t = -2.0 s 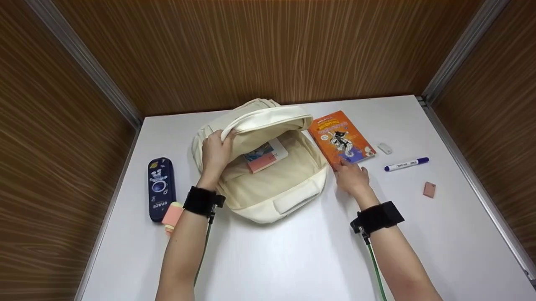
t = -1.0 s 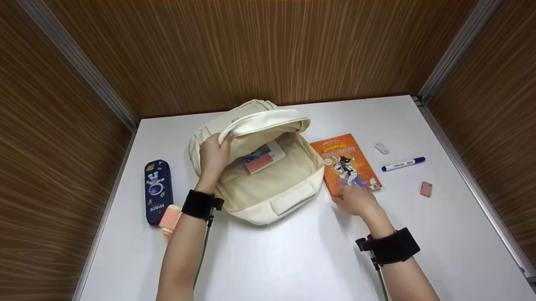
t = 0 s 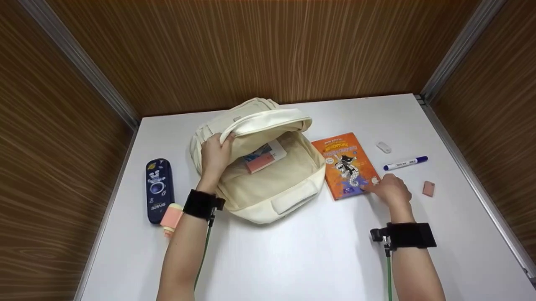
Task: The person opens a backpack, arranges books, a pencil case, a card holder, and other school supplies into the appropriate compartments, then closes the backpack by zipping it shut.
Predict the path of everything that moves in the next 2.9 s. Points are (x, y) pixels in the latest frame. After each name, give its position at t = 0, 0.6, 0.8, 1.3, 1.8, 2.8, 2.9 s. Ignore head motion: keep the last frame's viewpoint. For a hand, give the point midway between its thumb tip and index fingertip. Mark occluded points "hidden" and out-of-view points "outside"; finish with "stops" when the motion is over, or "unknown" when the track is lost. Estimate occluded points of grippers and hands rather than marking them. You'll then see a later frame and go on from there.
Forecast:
orange cartoon book: (346, 166) (346, 166) (346, 165) (348, 164) (350, 160) (353, 153) (352, 152)
right hand: (376, 186) (377, 186) (378, 184) (377, 185) (378, 173) (385, 157) (384, 157)

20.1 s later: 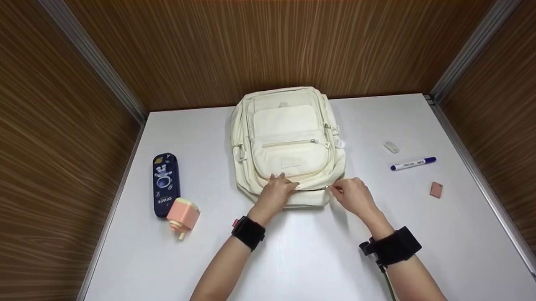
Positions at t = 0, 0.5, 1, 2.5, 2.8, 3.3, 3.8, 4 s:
left hand: (302, 186) (302, 187) (300, 189) (294, 197) (292, 198) (291, 186) (295, 188) (296, 188)
right hand: (336, 187) (350, 178) (354, 169) (349, 150) (348, 147) (348, 139) (335, 135) (334, 136)

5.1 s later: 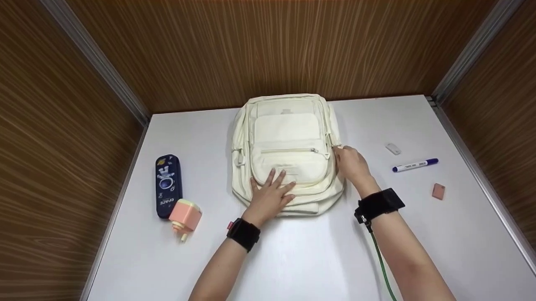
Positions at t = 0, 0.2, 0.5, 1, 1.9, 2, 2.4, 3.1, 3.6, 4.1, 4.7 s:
right hand: (339, 150) (340, 151) (340, 157) (341, 167) (343, 186) (341, 184) (338, 183) (321, 191) (309, 193) (307, 194) (307, 188)

